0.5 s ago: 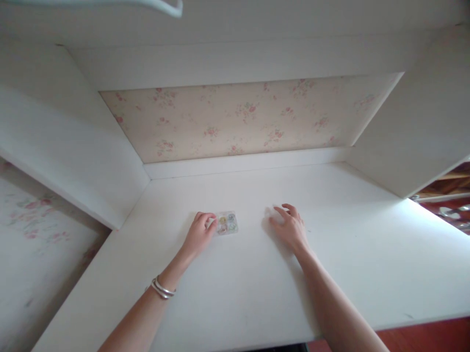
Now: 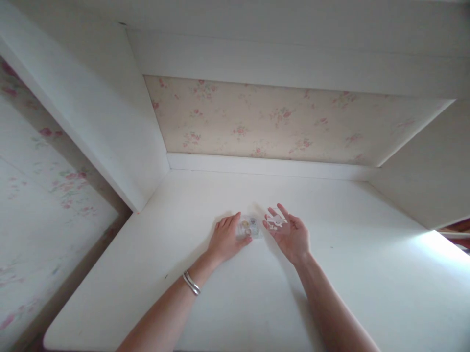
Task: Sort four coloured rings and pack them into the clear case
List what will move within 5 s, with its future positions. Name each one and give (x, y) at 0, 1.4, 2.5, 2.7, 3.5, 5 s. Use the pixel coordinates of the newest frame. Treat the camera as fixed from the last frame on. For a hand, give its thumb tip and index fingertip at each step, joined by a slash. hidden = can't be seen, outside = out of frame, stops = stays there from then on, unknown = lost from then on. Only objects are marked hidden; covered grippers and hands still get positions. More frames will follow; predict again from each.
clear tray of coloured rings: (248, 228) (252, 240) stops
clear plastic case with white marking: (273, 222) (256, 239) stops
left hand: (250, 239)/(242, 214) (253, 257)/(251, 220) (256, 254)/(252, 228) (256, 253)/(250, 228) (252, 259)/(249, 227) (253, 260)/(248, 227)
right hand: (287, 214)/(279, 206) (266, 225)/(261, 225) (264, 227)/(259, 229) (263, 227)/(259, 229) (260, 252)/(258, 227) (260, 256)/(257, 228)

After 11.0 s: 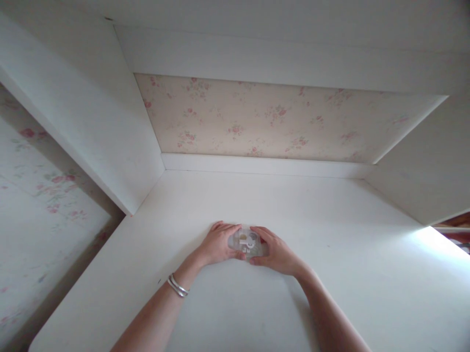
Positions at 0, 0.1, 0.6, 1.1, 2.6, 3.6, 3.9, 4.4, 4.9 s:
clear tray of coloured rings: (245, 242) (245, 242) (313, 215) stops
clear plastic case with white marking: (248, 242) (248, 242) (314, 213) stops
left hand: (247, 261)/(243, 227) (247, 254)/(242, 225) (242, 236)/(242, 228) (241, 235)/(243, 231) stops
right hand: (252, 263)/(250, 229) (254, 262)/(251, 228) (318, 225)/(311, 204) (317, 214)/(313, 196) unknown

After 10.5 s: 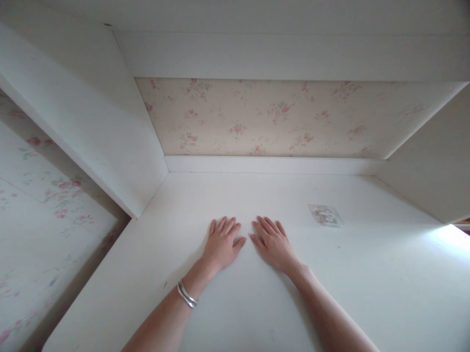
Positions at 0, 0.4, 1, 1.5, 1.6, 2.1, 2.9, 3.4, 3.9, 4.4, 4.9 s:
clear tray of coloured rings: (325, 215) (325, 215) (325, 215) (309, 218) (286, 220) (245, 233) (203, 196) stops
clear plastic case with white marking: (325, 215) (325, 215) (325, 215) (310, 216) (287, 218) (252, 234) (278, 218) (275, 219) (251, 225) (249, 226) (256, 247)
left hand: (244, 238)/(242, 225) (244, 239)/(242, 226) (244, 239)/(242, 226) (244, 240)/(241, 224) (246, 243)/(240, 219) (252, 246)/(242, 219) (207, 205)/(205, 185) (189, 194)/(198, 178) (251, 233)/(231, 208) (248, 241)/(239, 217) (248, 234)/(250, 228)
right hand: (254, 236)/(253, 223) (254, 236)/(252, 223) (324, 218)/(341, 212) (302, 217)/(307, 215) (282, 224)/(285, 216) (254, 244)/(251, 229) (281, 216)/(269, 217) (280, 219)/(268, 215) (262, 238)/(260, 220) (251, 250)/(251, 227) (265, 229)/(255, 225)

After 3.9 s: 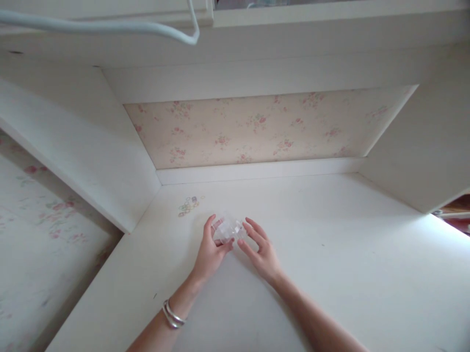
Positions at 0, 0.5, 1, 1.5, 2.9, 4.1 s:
clear plastic case with white marking: (229, 230) (227, 231) (234, 251) (231, 244) (229, 242) (239, 239)
left hand: (232, 237)/(215, 215) (229, 246)/(222, 224) (229, 239)/(233, 233) (227, 237)/(228, 227) (225, 235)/(227, 228) (235, 244)/(239, 245)
right hand: (242, 242)/(241, 225) (233, 254)/(233, 233) (246, 233)/(239, 230) (246, 233)/(239, 228) (241, 240)/(238, 226) (252, 228)/(244, 231)

